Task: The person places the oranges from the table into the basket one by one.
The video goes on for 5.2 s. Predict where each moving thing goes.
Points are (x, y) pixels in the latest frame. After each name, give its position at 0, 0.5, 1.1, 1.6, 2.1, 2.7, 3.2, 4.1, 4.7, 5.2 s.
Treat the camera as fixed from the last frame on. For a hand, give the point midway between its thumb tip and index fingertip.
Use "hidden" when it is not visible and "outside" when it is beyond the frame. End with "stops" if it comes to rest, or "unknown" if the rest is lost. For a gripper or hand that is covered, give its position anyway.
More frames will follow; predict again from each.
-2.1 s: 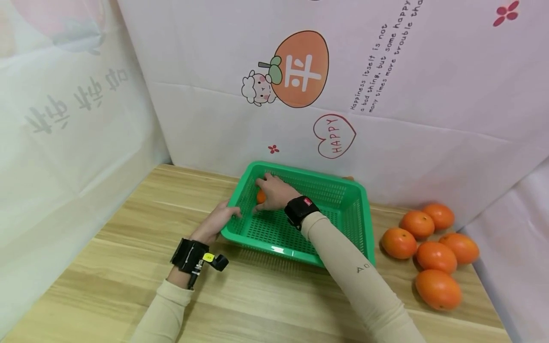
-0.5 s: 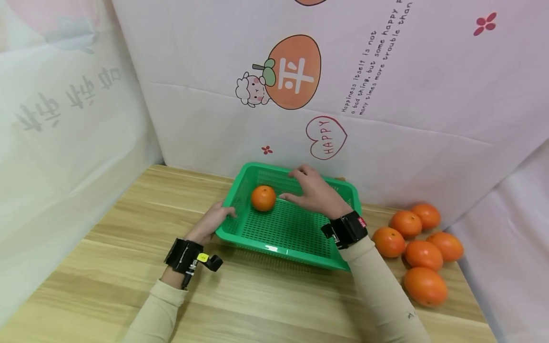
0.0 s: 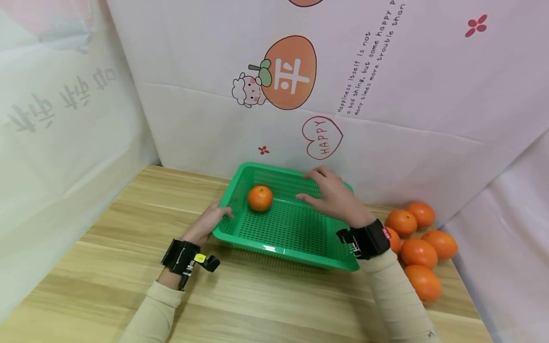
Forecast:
orange: (423, 284) (423, 284) (423, 284) (423, 284) (423, 284) (425, 281) (412, 298) (412, 296) (413, 290) (414, 285)
right hand: (306, 190) (335, 196) (368, 213) (401, 232) (419, 259) (410, 260) (397, 290) (400, 298) unknown

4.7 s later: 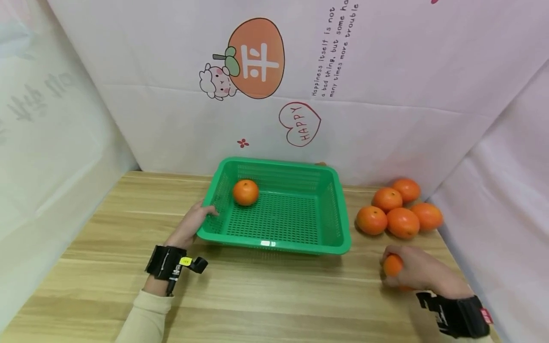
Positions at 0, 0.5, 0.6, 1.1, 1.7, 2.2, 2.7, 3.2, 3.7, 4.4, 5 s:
orange: (399, 268) (399, 263) (398, 260) (391, 246) (381, 231) (370, 223) (357, 217) (343, 215) (326, 209) (306, 200) (288, 197)

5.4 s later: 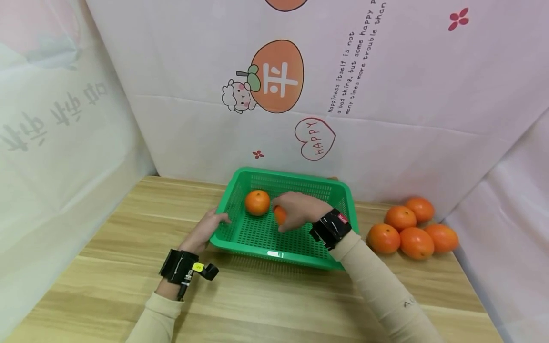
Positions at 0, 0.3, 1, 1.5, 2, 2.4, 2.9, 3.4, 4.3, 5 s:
orange: (287, 214) (269, 224) (251, 231) (248, 229) stops
right hand: (281, 222) (266, 233) (247, 231) (245, 231) (244, 229) (242, 231) (239, 230) (244, 223) (275, 216) (312, 208)

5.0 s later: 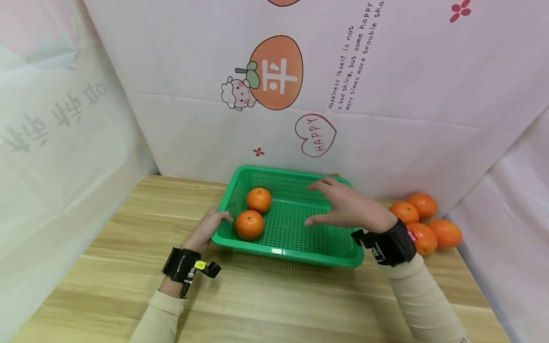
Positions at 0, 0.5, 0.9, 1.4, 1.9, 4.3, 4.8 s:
right hand: (313, 205) (340, 207) (365, 205) (379, 212) (380, 222) (383, 242) unknown

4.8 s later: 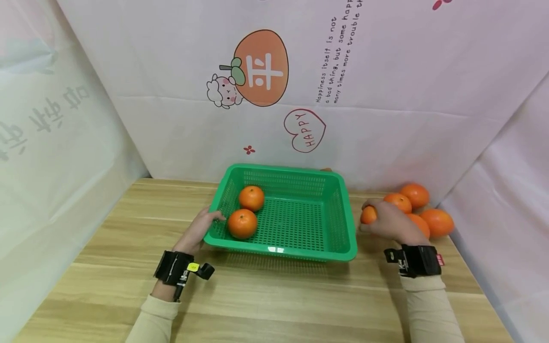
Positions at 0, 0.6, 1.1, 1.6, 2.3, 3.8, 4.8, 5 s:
orange: (376, 219) (376, 210) (374, 208) (365, 208) (341, 207) (303, 190) (284, 187) (281, 186)

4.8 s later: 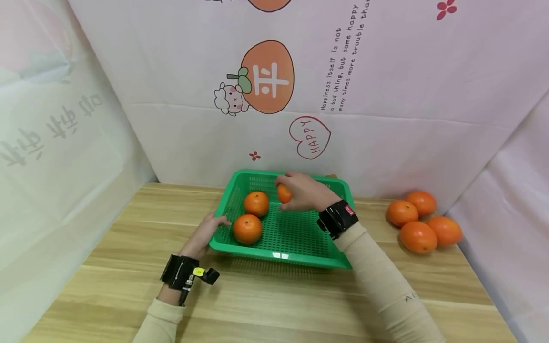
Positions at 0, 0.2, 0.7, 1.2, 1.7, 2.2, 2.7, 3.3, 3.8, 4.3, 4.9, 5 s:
orange: (289, 192) (286, 191) (281, 191) (282, 194) (281, 201) (281, 205) (281, 206) stops
right hand: (283, 199) (280, 197) (275, 196) (276, 200) (274, 208) (274, 209) (276, 209) (275, 210) (281, 205) (297, 203) (327, 204) (332, 204)

